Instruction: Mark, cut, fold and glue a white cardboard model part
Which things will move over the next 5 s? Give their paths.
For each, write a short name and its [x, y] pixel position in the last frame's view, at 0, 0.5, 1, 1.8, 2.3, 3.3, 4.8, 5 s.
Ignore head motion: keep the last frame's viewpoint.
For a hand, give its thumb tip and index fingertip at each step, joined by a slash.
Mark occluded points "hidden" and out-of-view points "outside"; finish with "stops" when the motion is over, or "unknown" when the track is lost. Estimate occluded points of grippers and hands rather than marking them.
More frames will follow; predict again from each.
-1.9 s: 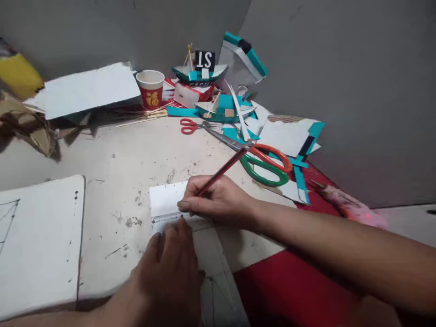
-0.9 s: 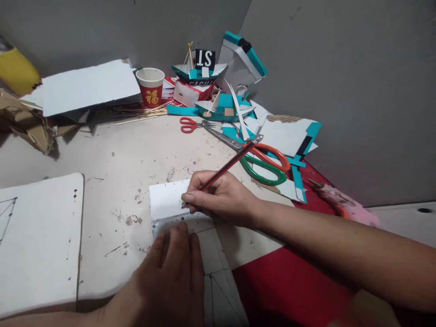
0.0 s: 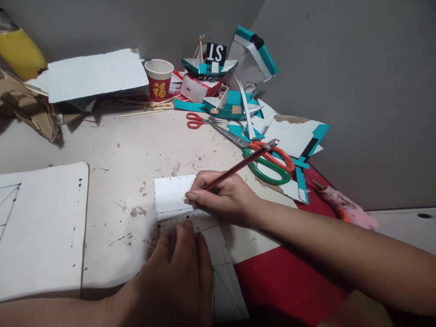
red pencil: [234, 170] [235, 170] [236, 172] [305, 201] [280, 228] [308, 219] [408, 215] [272, 167]
clear plastic ruler: [199, 217] [199, 217] [199, 217] [200, 215] [209, 212] [235, 202] [233, 199] [217, 203]
left hand: [195, 272]/[205, 243] [193, 271]/[205, 243] [194, 271]/[206, 243] [195, 271]/[207, 242] [193, 266]/[210, 239] [182, 258]/[205, 227] [192, 256]/[207, 224] [189, 255]/[205, 224]
right hand: [186, 197]/[195, 204] [186, 198]/[197, 205] [187, 198]/[198, 205] [223, 182]/[210, 189] [253, 219]/[240, 206] [277, 210]/[265, 198] [295, 193]/[260, 181] [217, 183]/[217, 198]

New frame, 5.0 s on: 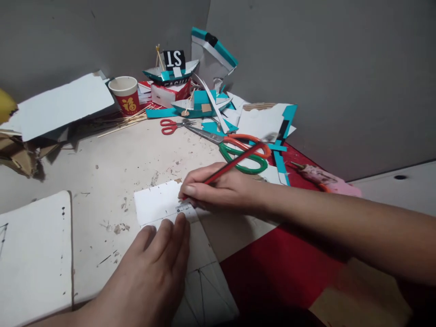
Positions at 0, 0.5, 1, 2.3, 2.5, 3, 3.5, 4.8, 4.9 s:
red pencil: [228, 167] [206, 169] [205, 169] [208, 170] [207, 169] [205, 168] [261, 214] [235, 218] [235, 218]
clear plastic ruler: [198, 206] [191, 206] [190, 207] [191, 207] [191, 207] [191, 208] [208, 209] [182, 215] [182, 215]
left hand: [175, 263]/[189, 229] [179, 266]/[191, 231] [179, 265]/[191, 231] [180, 270]/[190, 233] [181, 270]/[191, 234] [180, 269]/[190, 233] [177, 270]/[189, 238] [182, 264]/[166, 236] [182, 263]/[166, 236]
right hand: [181, 191]/[188, 204] [171, 194]/[188, 202] [170, 194]/[185, 203] [173, 193]/[184, 201] [173, 193]/[184, 202] [171, 194]/[186, 202] [240, 215]/[223, 195] [219, 215]/[202, 207] [219, 215]/[202, 207]

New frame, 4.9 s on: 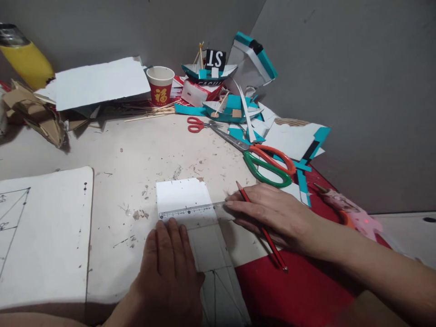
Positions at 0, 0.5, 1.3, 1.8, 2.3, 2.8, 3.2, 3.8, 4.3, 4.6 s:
red pencil: [261, 225] [260, 225] [299, 195] [212, 170] [218, 171] [215, 171] [211, 174] [212, 174] stops
clear plastic ruler: [203, 212] [203, 212] [201, 213] [193, 217] stops
left hand: [199, 260]/[185, 229] [197, 258]/[185, 228] [198, 258]/[185, 228] [198, 258]/[184, 237] [199, 259]/[187, 238] [198, 261]/[191, 240] [200, 258]/[189, 237] stops
right hand: [240, 219]/[227, 208] [239, 218]/[225, 206] [235, 203]/[200, 201] [173, 189]/[184, 198] [175, 191]/[187, 204] [172, 194]/[184, 208] [172, 196]/[185, 210] [172, 198]/[186, 211] [173, 198]/[185, 211] [172, 199]/[183, 212]

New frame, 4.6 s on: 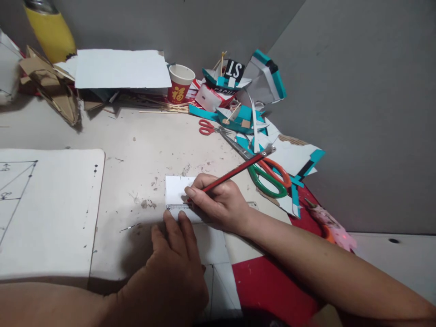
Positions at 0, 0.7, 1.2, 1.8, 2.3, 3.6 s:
red pencil: [230, 174] [270, 243] [354, 292] [365, 304] [357, 284] [385, 252]
clear plastic ruler: [198, 213] [211, 217] [279, 228] [292, 220] [274, 211] [182, 150]
white cardboard piece with pencil lines: [204, 246] [204, 246] [192, 242] [199, 249] [180, 266] [161, 263]
left hand: [201, 253]/[191, 231] [181, 253]/[190, 227] [177, 197]/[171, 173] [178, 208]/[162, 187] [164, 190]/[158, 185] [179, 161]/[173, 162]
right hand: [185, 191]/[192, 205] [255, 232]/[242, 210] [322, 268]/[328, 239] [331, 274]/[345, 241] [318, 254]/[334, 222] [299, 180]/[256, 164]

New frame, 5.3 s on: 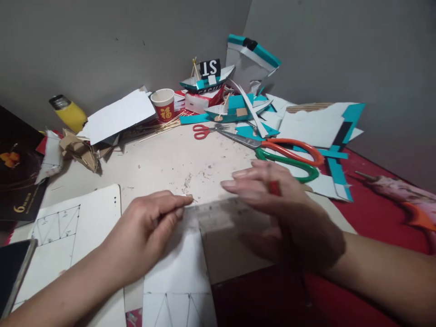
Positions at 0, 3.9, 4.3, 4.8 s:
clear plastic ruler: [217, 214] [193, 187] [192, 185] [194, 184]

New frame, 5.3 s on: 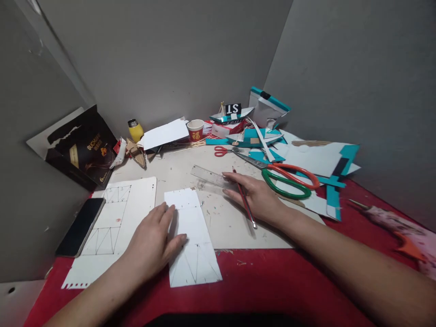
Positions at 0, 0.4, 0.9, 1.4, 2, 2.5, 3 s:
red pencil: [244, 198] [247, 197] [245, 191] [237, 231] [238, 227] [238, 226] [235, 229]
clear plastic ruler: [213, 179] [214, 181] [208, 179] [198, 172] [194, 177] stops
left hand: [182, 235]/[174, 208] [191, 203]/[192, 190] [198, 185]/[195, 188] [191, 183]/[188, 184] stops
right hand: [226, 191]/[221, 176] [228, 189]/[219, 176] [236, 186]/[220, 171] [219, 217]/[210, 218] [221, 212]/[210, 212] [220, 211]/[209, 209] [218, 214]/[205, 211]

